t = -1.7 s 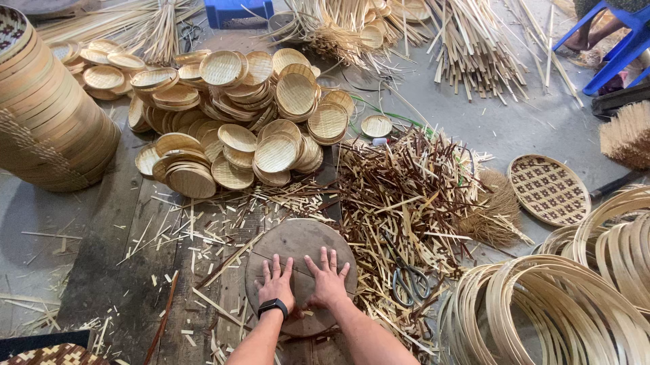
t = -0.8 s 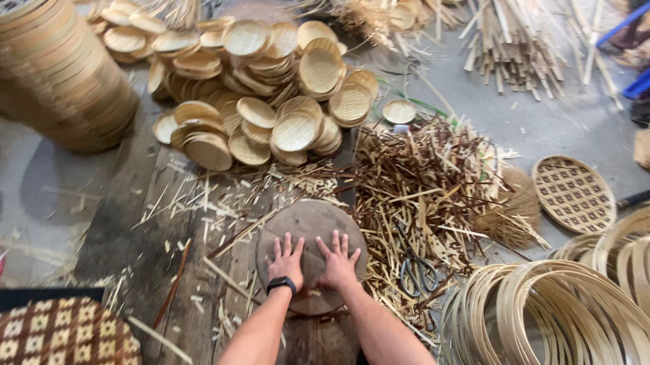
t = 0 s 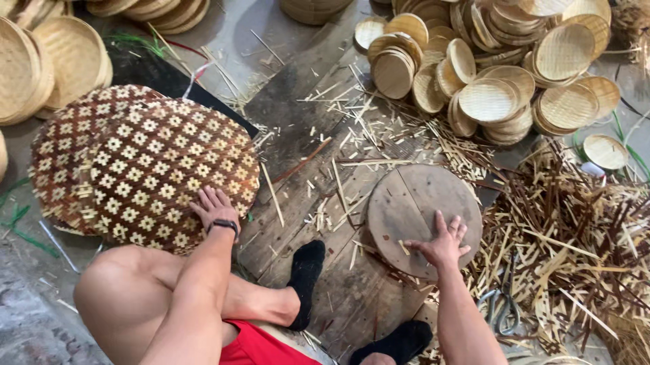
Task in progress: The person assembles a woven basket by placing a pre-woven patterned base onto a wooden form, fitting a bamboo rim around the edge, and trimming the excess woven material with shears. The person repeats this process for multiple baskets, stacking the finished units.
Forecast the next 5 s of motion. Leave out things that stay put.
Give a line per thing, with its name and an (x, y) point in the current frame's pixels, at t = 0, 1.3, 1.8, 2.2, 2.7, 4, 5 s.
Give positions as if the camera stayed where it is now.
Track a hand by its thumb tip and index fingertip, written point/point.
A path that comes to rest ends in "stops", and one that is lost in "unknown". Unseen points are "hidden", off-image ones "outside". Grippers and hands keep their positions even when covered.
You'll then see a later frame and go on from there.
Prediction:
brown patterned woven mat: (174, 173) (455, 229) (441, 233) (460, 226) (452, 226) (457, 243) (457, 243)
bamboo hoop: hidden hidden hidden hidden outside (637, 354) (504, 339)
left hand: (235, 231)/(216, 189) (378, 216)/(371, 199) (367, 209)/(358, 204) (387, 265)/(426, 242) (391, 266)/(428, 242) (592, 271)/(578, 270) (502, 251)/(489, 271)
right hand: (404, 244)/(440, 211) (454, 276)/(453, 278) (458, 279)/(463, 279) (561, 311)/(568, 314) outside outside (542, 283)/(566, 306)

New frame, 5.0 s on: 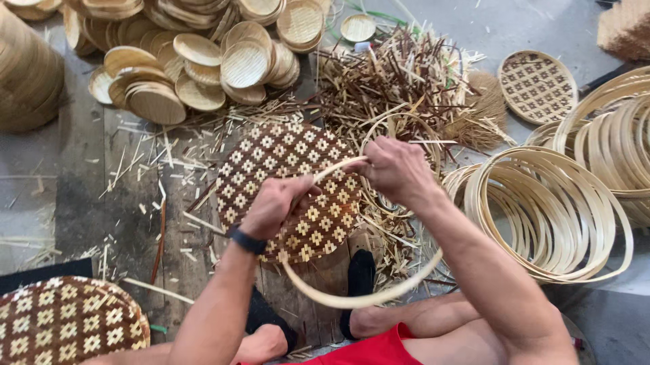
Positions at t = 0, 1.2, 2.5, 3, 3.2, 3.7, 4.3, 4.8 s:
bamboo hoop: (361, 231) (374, 208) (332, 196) (321, 150) (325, 142) (298, 170) (306, 211) (298, 212)
left hand: (305, 178)/(312, 199) (293, 180)/(304, 202) (246, 152)/(252, 176) (222, 134)/(232, 149) (208, 137)/(210, 131) (206, 159)/(224, 166) (223, 179)/(234, 192) (210, 181)/(221, 190)
right hand: (349, 171)/(379, 167) (399, 127)/(419, 155) (421, 131)/(399, 147) (423, 141)/(399, 148) (417, 139)/(399, 147) (382, 146)/(388, 129) (365, 154)/(362, 136) (349, 164)/(340, 149)

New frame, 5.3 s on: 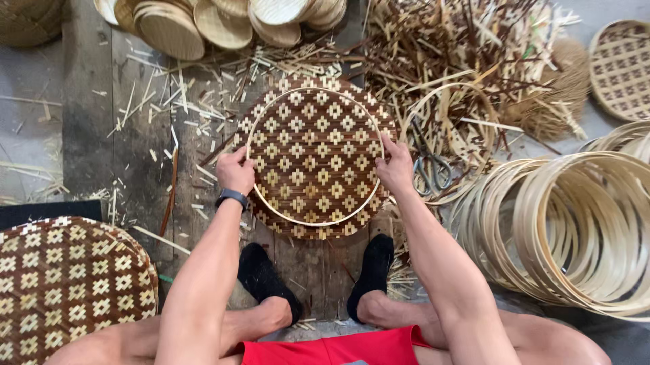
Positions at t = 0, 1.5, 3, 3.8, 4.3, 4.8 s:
brown patterned woven mat: (316, 156) (316, 156) (322, 163) (327, 163) (328, 163) (328, 186)
bamboo hoop: (316, 156) (316, 167) (326, 184) (325, 180) (326, 177) (329, 193)
left hand: (251, 161)/(244, 147) (255, 163)/(246, 156) (330, 111)/(321, 123) (332, 109)/(322, 120) (271, 127)/(263, 125) (271, 143)/(271, 160)
right hand: (380, 163)/(383, 135) (360, 164)/(376, 145) (349, 118)/(346, 118) (369, 101)/(365, 105) (289, 112)/(316, 129) (283, 124)/(314, 125)

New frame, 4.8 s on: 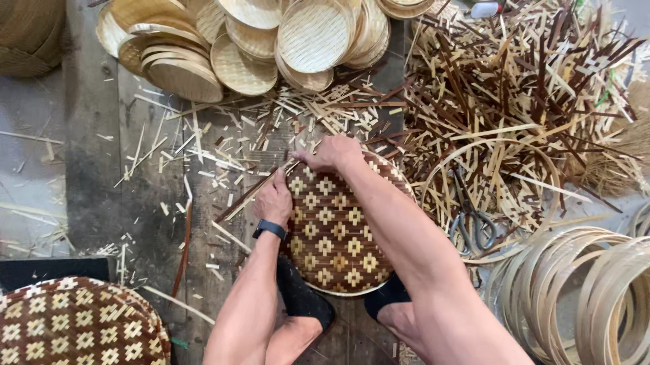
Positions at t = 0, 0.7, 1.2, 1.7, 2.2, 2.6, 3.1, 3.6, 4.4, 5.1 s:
brown patterned woven mat: (343, 223) (346, 215) (341, 197) (353, 170) (351, 193) (341, 199) (336, 203) (326, 212) stops
bamboo hoop: (343, 223) (345, 216) (340, 199) (352, 171) (350, 194) (340, 200) (335, 204) (325, 213) stops
bamboo hoop: (490, 199) (490, 199) (522, 177) outside (617, 194) stops
metal shears: (469, 220) (469, 220) (469, 220) (469, 220) (483, 201) (466, 249) (459, 253) (517, 140) hidden hidden
pile of bamboo offcuts: (513, 96) (513, 96) (513, 96) (513, 96) (513, 96) (513, 96) (513, 96) (541, 65) (591, 25) (591, 25)
small pale woven tray: hidden hidden hidden hidden hidden (455, 12) (455, 12) (455, 12) (428, 25) outside
left hand: (280, 170)/(279, 183) (270, 185)/(276, 201) (278, 172)/(268, 177) (277, 209)/(262, 201) (293, 207)/(278, 203) (287, 210)/(264, 209) (284, 214)/(259, 214) (331, 130)/(314, 113) (390, 155)/(339, 109) (394, 153)/(342, 108)
right hand: (294, 151)/(328, 145) (290, 164)/(311, 144) (487, 152)/(481, 160) outside (464, 207)/(494, 187) (466, 270)/(462, 258) (461, 271)/(461, 256) (530, 147)/(528, 141) (416, 64)/(434, 34) outside

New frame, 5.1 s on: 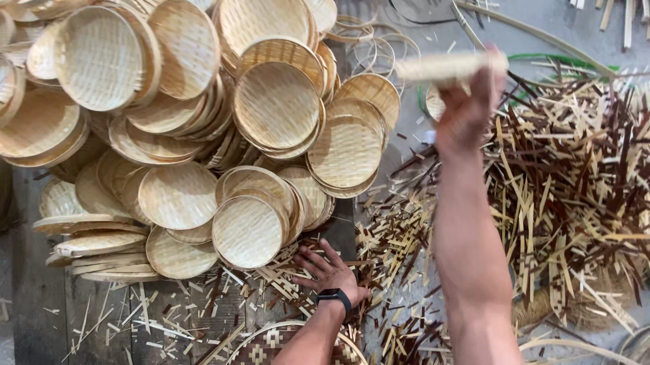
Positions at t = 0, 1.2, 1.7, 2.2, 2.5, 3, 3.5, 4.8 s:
round wooden form: hidden hidden hidden hidden (326, 343) (316, 359) outside outside
brown patterned woven mat: (289, 350) (289, 350) (319, 348) outside (325, 350) (315, 361) outside outside
bamboo hoop: (289, 350) (289, 350) (319, 348) outside hidden hidden hidden hidden
metal shears: hidden hidden (514, 314) (514, 314) (514, 314) (514, 314) (514, 314) (519, 263)
left hand: (373, 293)/(315, 242) (374, 284)/(315, 229) (257, 293)/(246, 290) outside (227, 333)/(243, 311) outside/(260, 346) outside/(275, 350) (355, 343)/(314, 315)

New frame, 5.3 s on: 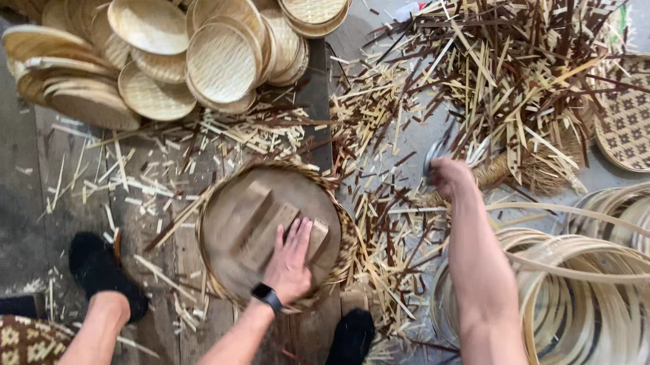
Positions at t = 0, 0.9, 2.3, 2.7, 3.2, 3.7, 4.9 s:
round wooden form: (271, 233) (278, 234) (274, 249) (272, 253) (267, 252) (264, 255) (271, 254)
brown patterned woven mat: (275, 235) (279, 236) (273, 255) (270, 260) (265, 259) (260, 260) (266, 255)
metal shears: (440, 152) (369, 248) (347, 224) (351, 230) (347, 230) (344, 228) (318, 211)
left hand: (304, 265)/(303, 219) (295, 273)/(316, 241) (296, 300)/(291, 272) (295, 300)/(282, 289) (288, 275)/(263, 255) (322, 253)/(268, 221) (319, 290)/(296, 232)
right hand: (427, 163)/(425, 169) (377, 237)/(389, 239) (367, 217)/(380, 205) (382, 216)/(380, 206) (375, 219)/(374, 201) (361, 217)/(372, 208) (345, 206)/(356, 191)

